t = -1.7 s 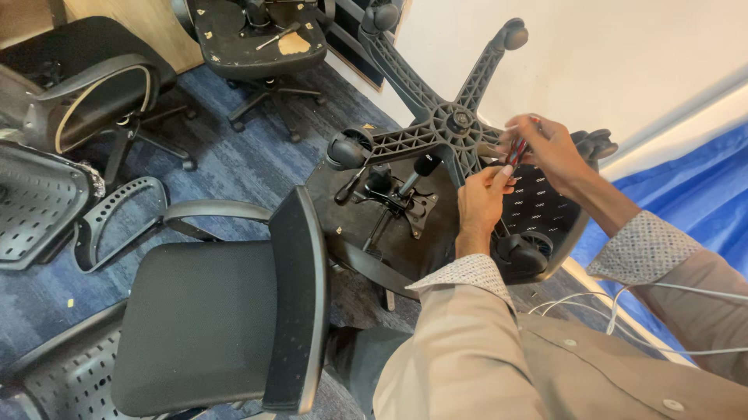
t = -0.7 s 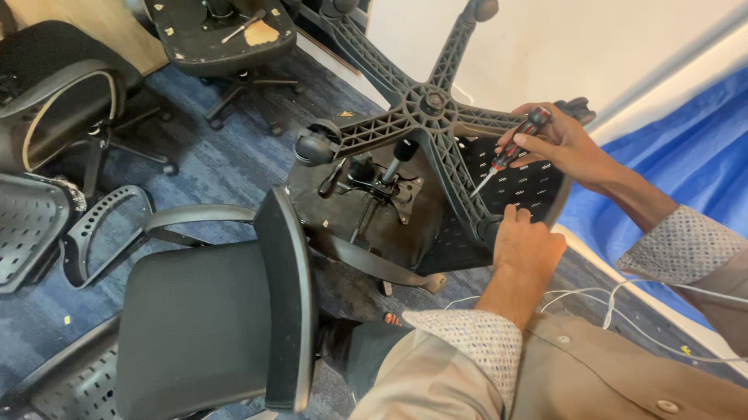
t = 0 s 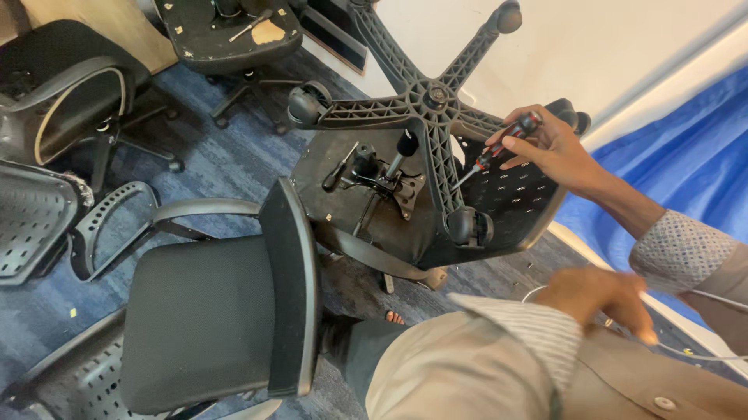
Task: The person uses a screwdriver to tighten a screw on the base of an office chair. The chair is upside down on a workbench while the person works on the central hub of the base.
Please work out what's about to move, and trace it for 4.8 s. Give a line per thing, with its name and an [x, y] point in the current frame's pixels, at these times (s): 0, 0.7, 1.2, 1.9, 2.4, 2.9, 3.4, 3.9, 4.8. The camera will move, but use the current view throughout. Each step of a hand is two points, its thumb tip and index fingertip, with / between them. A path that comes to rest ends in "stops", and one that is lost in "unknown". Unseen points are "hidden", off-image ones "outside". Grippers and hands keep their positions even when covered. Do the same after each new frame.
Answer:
red and black screwdriver: [492, 153] [488, 144] [491, 134] [486, 132] [486, 132] [479, 125] [478, 124] stops
left hand: [633, 292]/[609, 253] [653, 291]/[655, 272] [493, 157]/[473, 130] [483, 153]/[470, 146] [490, 149]/[471, 146] [482, 141]/[469, 141] [482, 136]/[468, 136] [476, 133]/[475, 140] [471, 135]/[474, 141]
right hand: [507, 139]/[505, 122] [494, 121]/[493, 119] [489, 128]/[492, 117] [483, 118]/[498, 97] [484, 117]/[496, 95] [482, 115]/[490, 88] [480, 107]/[478, 91] [485, 104]/[480, 79] [484, 101]/[474, 89]

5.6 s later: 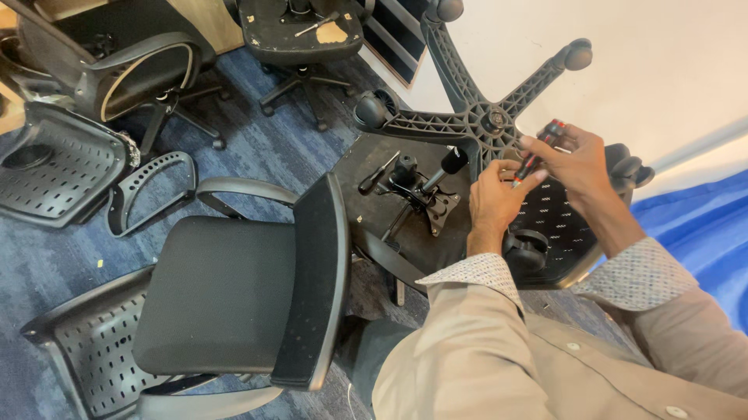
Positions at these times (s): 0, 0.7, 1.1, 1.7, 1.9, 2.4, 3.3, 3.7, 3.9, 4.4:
left hand: [536, 173]/[515, 171] [526, 170]/[518, 173] [532, 177]/[517, 175] [526, 173]/[513, 172] [521, 169]/[520, 172] [530, 169]/[518, 173] [543, 185]/[520, 173] [531, 175]/[517, 167] [539, 178]/[515, 168] [542, 178]/[521, 168]
right hand: [527, 141]/[535, 133] [521, 138]/[522, 139] [524, 147]/[536, 138] [520, 144]/[537, 128] [537, 138]/[534, 124] [524, 140]/[527, 131] [538, 145]/[548, 139] [546, 148]/[541, 130] [530, 146]/[540, 131] [533, 147]/[541, 135]

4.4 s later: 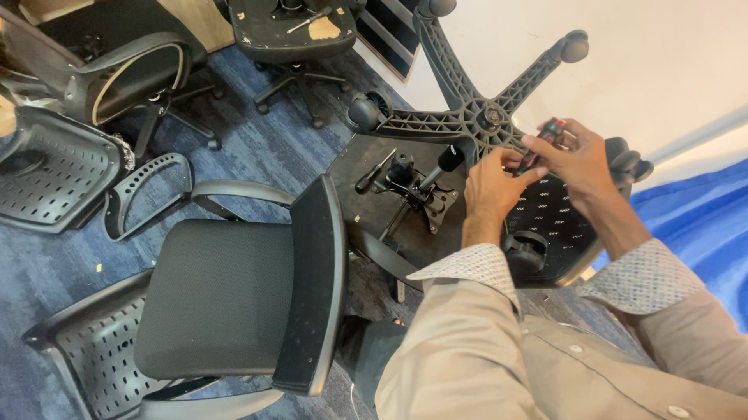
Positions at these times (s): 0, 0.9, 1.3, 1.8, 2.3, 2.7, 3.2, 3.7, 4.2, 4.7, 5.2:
left hand: [539, 172]/[517, 161] [524, 161]/[518, 159] [536, 167]/[523, 164] [545, 172]/[520, 164] [542, 175]/[519, 162] [529, 168]/[512, 157] [524, 165]/[517, 167] [528, 165]/[523, 171] [533, 180]/[512, 168] [527, 172]/[510, 168] [531, 173]/[512, 169]
right hand: [529, 139]/[538, 127] [546, 135]/[541, 106] [540, 124]/[537, 115] [522, 129]/[538, 136] [528, 141]/[538, 129] [546, 138]/[539, 114] [548, 130]/[540, 109] [547, 130]/[540, 113] [527, 130]/[535, 129] [525, 137]/[535, 117] [526, 138]/[535, 122]

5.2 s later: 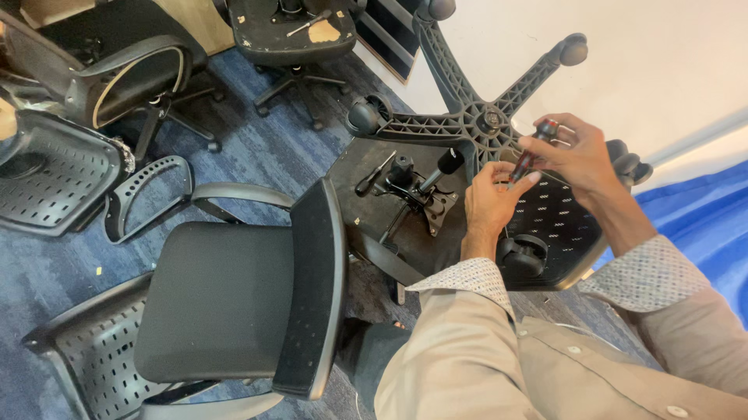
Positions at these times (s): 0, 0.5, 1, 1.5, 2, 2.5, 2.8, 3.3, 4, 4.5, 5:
left hand: [531, 176]/[512, 172] [531, 173]/[511, 170] [527, 169]/[514, 168] [523, 165]/[516, 172] [516, 161]/[516, 170] [519, 163]/[516, 170] [531, 172]/[511, 167] stops
right hand: [526, 141]/[534, 125] [533, 137]/[537, 122] [536, 141]/[531, 122] [541, 136]/[530, 113] [541, 133]/[531, 115] [537, 133]/[528, 116] [523, 141]/[539, 124] [527, 141]/[532, 124] [513, 138]/[527, 140] [517, 142]/[527, 137] [526, 140]/[533, 127]

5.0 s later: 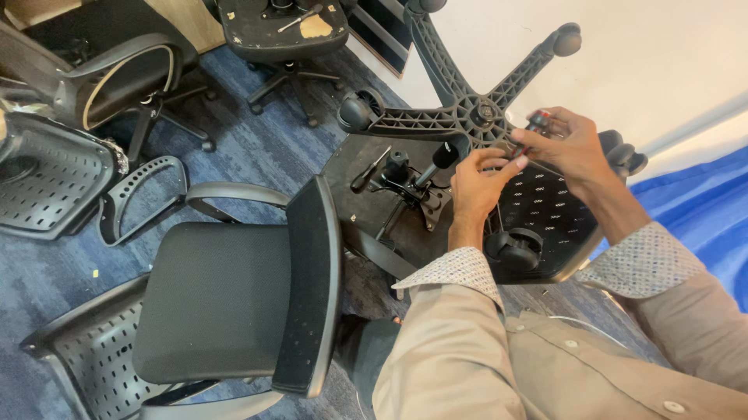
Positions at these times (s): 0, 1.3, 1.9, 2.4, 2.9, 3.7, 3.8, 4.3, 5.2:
left hand: [522, 164]/[503, 156] [518, 157]/[514, 164] [509, 152]/[509, 161] [512, 154]/[510, 161] [514, 154]/[512, 159] [522, 161]/[504, 153] [522, 163]/[507, 157] [521, 157]/[503, 151] [513, 156]/[509, 156]
right hand: [520, 132]/[528, 119] [516, 126]/[511, 116] [532, 121]/[517, 109] [530, 116]/[515, 108] [523, 122]/[513, 113] [515, 131]/[517, 113] [509, 129]/[518, 120] [511, 127]/[521, 107] [531, 111]/[515, 102]

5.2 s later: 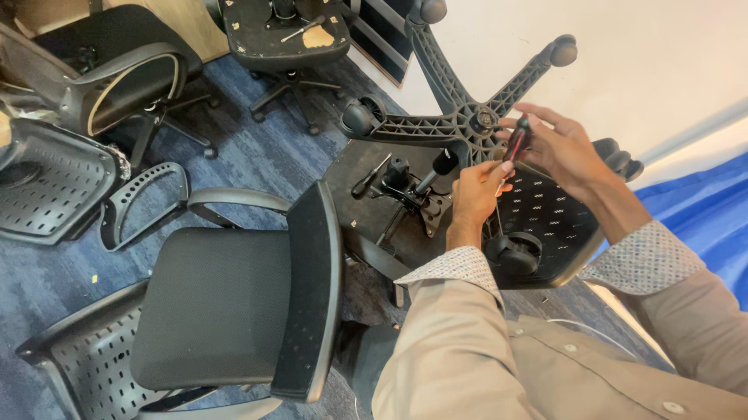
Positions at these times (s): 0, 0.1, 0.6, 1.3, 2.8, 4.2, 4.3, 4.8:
red and black screwdriver: [514, 147] [518, 146] [514, 147] [511, 153] [512, 146] [509, 163] [510, 160] [516, 155]
left hand: [514, 164]/[509, 164] [517, 164]/[505, 164] [510, 166]/[507, 168] [513, 174]/[499, 171] [506, 168]/[500, 166] [518, 177]/[514, 182] [521, 171]/[520, 177] [519, 171]/[514, 167]
right hand: [531, 120]/[515, 112] [533, 127]/[521, 111] [535, 134]/[520, 122] [524, 146]/[513, 136] [528, 138]/[512, 131] [507, 151]/[518, 137] [514, 144]/[521, 130] [520, 140]/[523, 126]

